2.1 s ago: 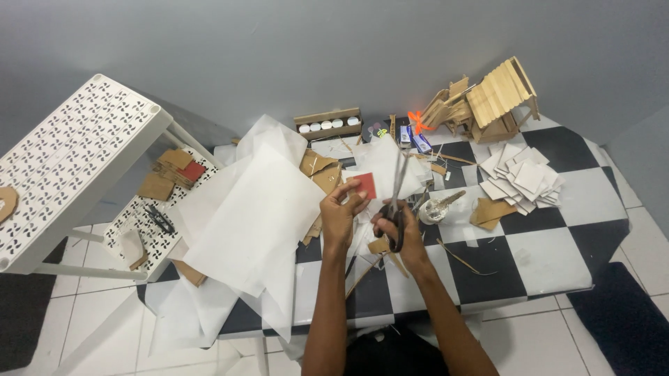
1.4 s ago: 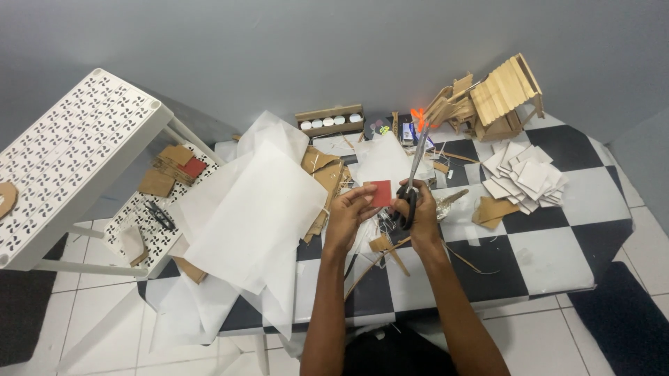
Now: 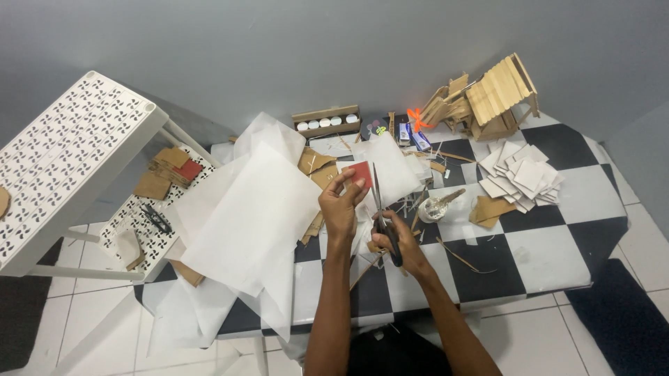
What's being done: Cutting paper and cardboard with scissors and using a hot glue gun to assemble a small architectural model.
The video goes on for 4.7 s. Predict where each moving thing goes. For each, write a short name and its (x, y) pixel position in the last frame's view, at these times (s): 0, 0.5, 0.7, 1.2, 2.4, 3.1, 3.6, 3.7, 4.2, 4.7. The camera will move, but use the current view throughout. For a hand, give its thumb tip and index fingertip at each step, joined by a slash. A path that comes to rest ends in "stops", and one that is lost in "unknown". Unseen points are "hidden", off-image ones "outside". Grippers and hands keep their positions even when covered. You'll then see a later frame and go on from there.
black-handled scissors: (382, 219) (382, 217) (382, 217) (382, 217) (393, 212) (390, 212) stops
small red and brown cardboard square: (359, 175) (361, 178) (362, 177) (362, 179) (360, 187) (361, 191) (362, 190) (363, 192) (365, 196) (368, 199)
left hand: (364, 181)/(352, 168) (365, 184)/(354, 172) (366, 184)/(354, 172) (367, 184)/(355, 172) (358, 195)/(360, 175) (357, 197)/(366, 181) (355, 197)/(365, 182) (355, 198)/(366, 184) (359, 202)/(369, 187) (362, 206)/(373, 191)
right hand: (372, 236)/(373, 217) (372, 234)/(374, 217) (372, 234)/(375, 217) (370, 234)/(373, 220) (391, 235)/(388, 215) (389, 238)/(385, 217) (389, 238)/(385, 217) (388, 238)/(384, 217) (386, 236)/(384, 217) (383, 234)/(383, 217)

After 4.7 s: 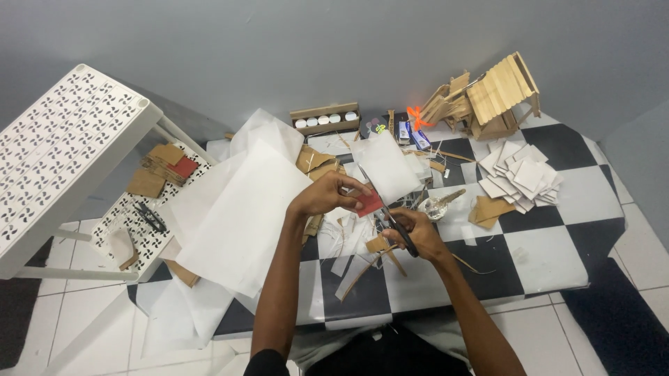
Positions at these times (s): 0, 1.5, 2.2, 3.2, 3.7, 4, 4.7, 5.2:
small red and brown cardboard square: (368, 201) (371, 195) (378, 196) (351, 143) (350, 184) (355, 188) (354, 189) (359, 193)
left hand: (362, 207)/(373, 192) (360, 199)/(360, 171) (372, 202)/(368, 193) (349, 152)/(341, 135) (351, 190)/(342, 176) (357, 194)/(347, 179) (357, 196)/(348, 181) (361, 199)/(353, 183)
right hand: (383, 235)/(382, 218) (379, 190)/(379, 188) (388, 197)/(391, 196) (384, 237)/(388, 218) (382, 249)/(380, 226) (377, 242)/(373, 221) (376, 243)/(374, 222) (376, 236)/(375, 219)

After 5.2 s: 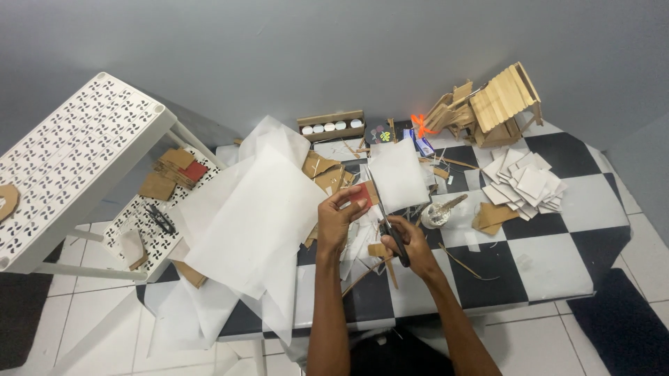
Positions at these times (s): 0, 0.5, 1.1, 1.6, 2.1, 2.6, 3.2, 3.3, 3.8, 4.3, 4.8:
small red and brown cardboard square: (364, 195) (362, 197) (364, 205) (374, 206) (379, 208) (375, 210) (370, 115) (372, 126) (389, 177) (368, 168) (356, 167)
small white glue cup: (434, 216) (434, 216) (434, 216) (434, 216) (434, 216) (434, 216) (434, 214) (438, 214) (392, 202) (376, 196) (365, 200)
glue-coated applicator stick: (454, 203) (454, 203) (454, 203) (454, 203) (454, 203) (454, 203) (454, 203) (450, 200) (400, 183) (390, 203) (389, 211)
small translucent white paper piece: hidden hidden hidden (380, 211) (384, 210) (398, 221) (391, 230) stops
left hand: (366, 201)/(357, 186) (364, 202)/(356, 187) (369, 209)/(356, 188) (374, 211)/(383, 199) (381, 211)/(372, 199) (380, 204)/(371, 199) (375, 115)/(375, 105) (373, 126)/(373, 117) (381, 184)/(383, 174) (369, 185)/(365, 163) (354, 188)/(351, 162)
right hand: (380, 238)/(379, 222) (379, 233)/(385, 218) (388, 202)/(389, 192) (388, 210)/(393, 203) (392, 215)/(396, 209) (397, 226)/(398, 225) (419, 221)/(443, 212) (423, 218)/(442, 209) (387, 218)/(403, 185) (396, 211)/(397, 209) (391, 221)/(393, 223)

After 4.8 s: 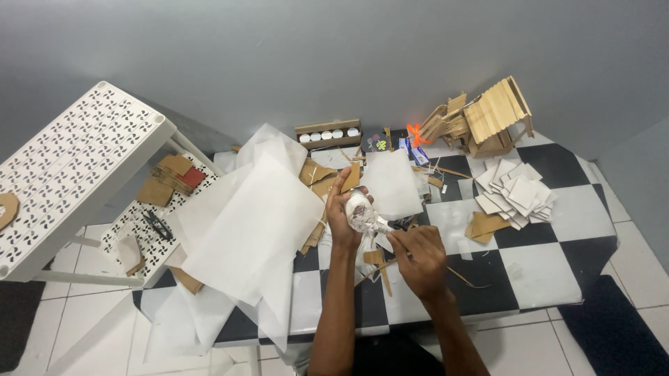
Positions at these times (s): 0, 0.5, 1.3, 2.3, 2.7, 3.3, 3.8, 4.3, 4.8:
small red and brown cardboard square: (352, 178) (351, 180) (352, 181) (348, 178) (348, 174) (359, 176) (358, 176) (365, 183) (365, 187)
small white glue cup: (361, 212) (360, 211) (362, 212) (361, 207) (359, 204) (363, 207) (362, 206) (375, 210) (384, 199)
glue-coated applicator stick: (384, 227) (383, 227) (379, 222) (380, 230) (380, 233) (377, 223) (385, 226) (412, 206) (410, 218)
left hand: (350, 199)/(348, 172) (349, 199)/(347, 172) (351, 198)/(346, 171) (346, 193)/(341, 174) (346, 190)/(343, 169) (354, 192)/(355, 169) (353, 193)/(355, 173) (364, 196)/(359, 181) (365, 190)/(357, 186)
right hand: (386, 233)/(388, 235) (383, 236)/(383, 237) (387, 228)/(384, 229) (383, 239)/(382, 240) (391, 243)/(390, 243) (381, 234)/(377, 236) (391, 235)/(387, 236) (433, 222)/(431, 217) (426, 227)/(426, 223)

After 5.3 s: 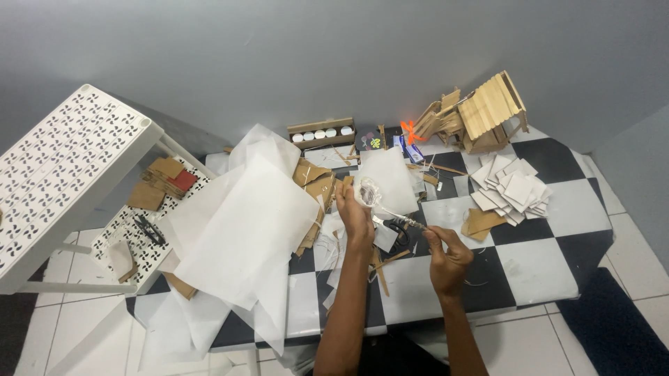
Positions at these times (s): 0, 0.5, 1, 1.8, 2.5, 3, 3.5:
small red and brown cardboard square: (348, 184) (360, 186) (375, 188) (368, 187) (357, 187) (365, 188) (380, 190)
small white glue cup: (368, 193) (387, 203) (397, 207) (387, 202) (375, 196) (381, 198) (399, 207)
glue-coated applicator stick: (407, 219) (413, 208) (418, 201) (422, 212) (411, 220) (436, 214) (431, 211)
left hand: (348, 186)/(338, 184) (365, 189)/(351, 181) (378, 193)/(365, 184) (369, 190)/(360, 183) (357, 189)/(349, 187) (364, 189)/(357, 187) (379, 195)/(373, 187)
right hand: (429, 228)/(428, 225) (435, 217)/(432, 215) (437, 215)/(435, 211) (439, 222)/(439, 218) (434, 230)/(433, 230) (453, 227)/(458, 222) (447, 224)/(454, 216)

